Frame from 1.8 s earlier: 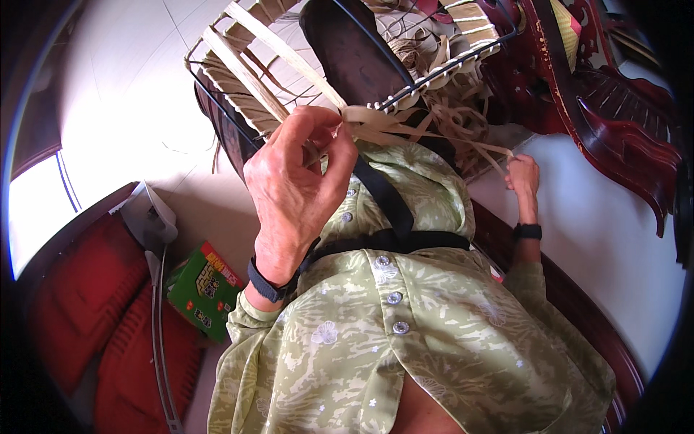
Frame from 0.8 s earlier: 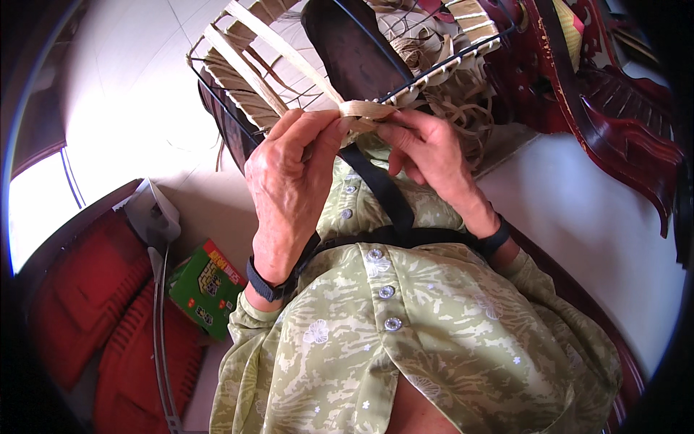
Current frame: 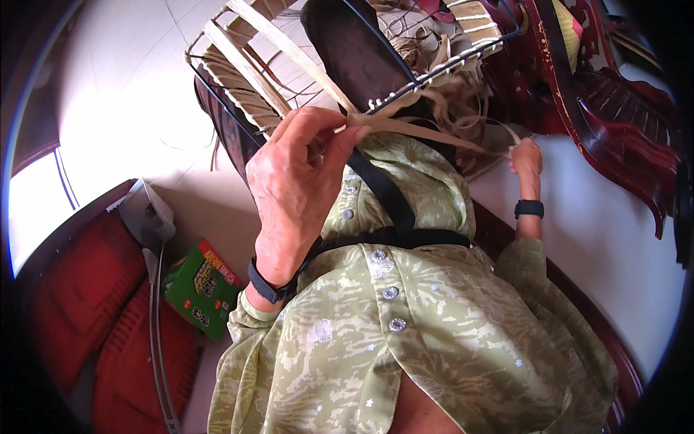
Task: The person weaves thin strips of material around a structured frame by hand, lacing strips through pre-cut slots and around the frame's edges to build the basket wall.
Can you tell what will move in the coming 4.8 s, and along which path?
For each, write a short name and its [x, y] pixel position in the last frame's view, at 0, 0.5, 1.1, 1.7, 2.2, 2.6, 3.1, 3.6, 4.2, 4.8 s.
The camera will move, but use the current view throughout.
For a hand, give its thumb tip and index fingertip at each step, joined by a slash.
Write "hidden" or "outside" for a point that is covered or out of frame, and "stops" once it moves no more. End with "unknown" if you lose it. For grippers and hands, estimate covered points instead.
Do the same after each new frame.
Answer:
wire basket frame with woven sides: [347, 52] [347, 49] [349, 50] [343, 50] [349, 45] [355, 45] [357, 35] [344, 45] [347, 28] [347, 35]
long beige weaving strip: [428, 133] [380, 126] [418, 125] [441, 120] [377, 121] [470, 109] [494, 92] outside outside [318, 89]
right hand: [512, 143]/[514, 147] [389, 152]/[395, 141] [463, 129]/[459, 139] [502, 134]/[504, 141] [393, 114]/[402, 114] [564, 91]/[569, 99] [604, 37]/[615, 41] [494, 120]/[488, 113] [444, 117]/[445, 125] [425, 119]/[429, 105]

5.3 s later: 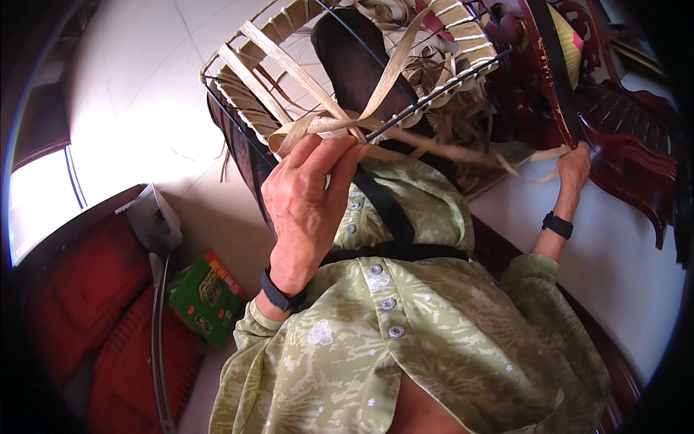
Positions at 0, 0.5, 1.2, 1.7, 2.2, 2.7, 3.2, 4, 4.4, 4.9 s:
long beige weaving strip: [396, 132] [350, 108] [390, 95] [415, 139] [351, 140] [390, 69] [294, 94] [429, 74] [400, 57] [444, 83]
right hand: [570, 142]/[574, 134] [389, 149]/[390, 155] [411, 139]/[415, 128] [552, 126]/[556, 127] [404, 152]/[412, 136] [477, 113]/[477, 113] [444, 84]/[431, 75] [552, 136]/[553, 138] [384, 139]/[375, 120] [571, 142]/[567, 148]

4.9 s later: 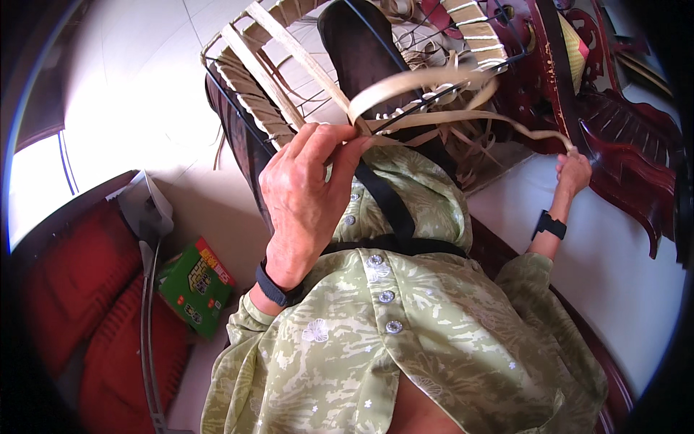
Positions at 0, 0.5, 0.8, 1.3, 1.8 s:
long beige weaving strip: [450, 78] [400, 82] [454, 118] [391, 155] [397, 153]
left hand: [362, 142]/[349, 140] [356, 144]/[346, 137] [356, 146]/[346, 139] [357, 145]/[351, 135] [350, 158]/[344, 142]
right hand: [571, 146]/[566, 152] [377, 134]/[367, 130] [564, 139]/[557, 141] [378, 158]/[388, 138] [430, 153]/[408, 140]

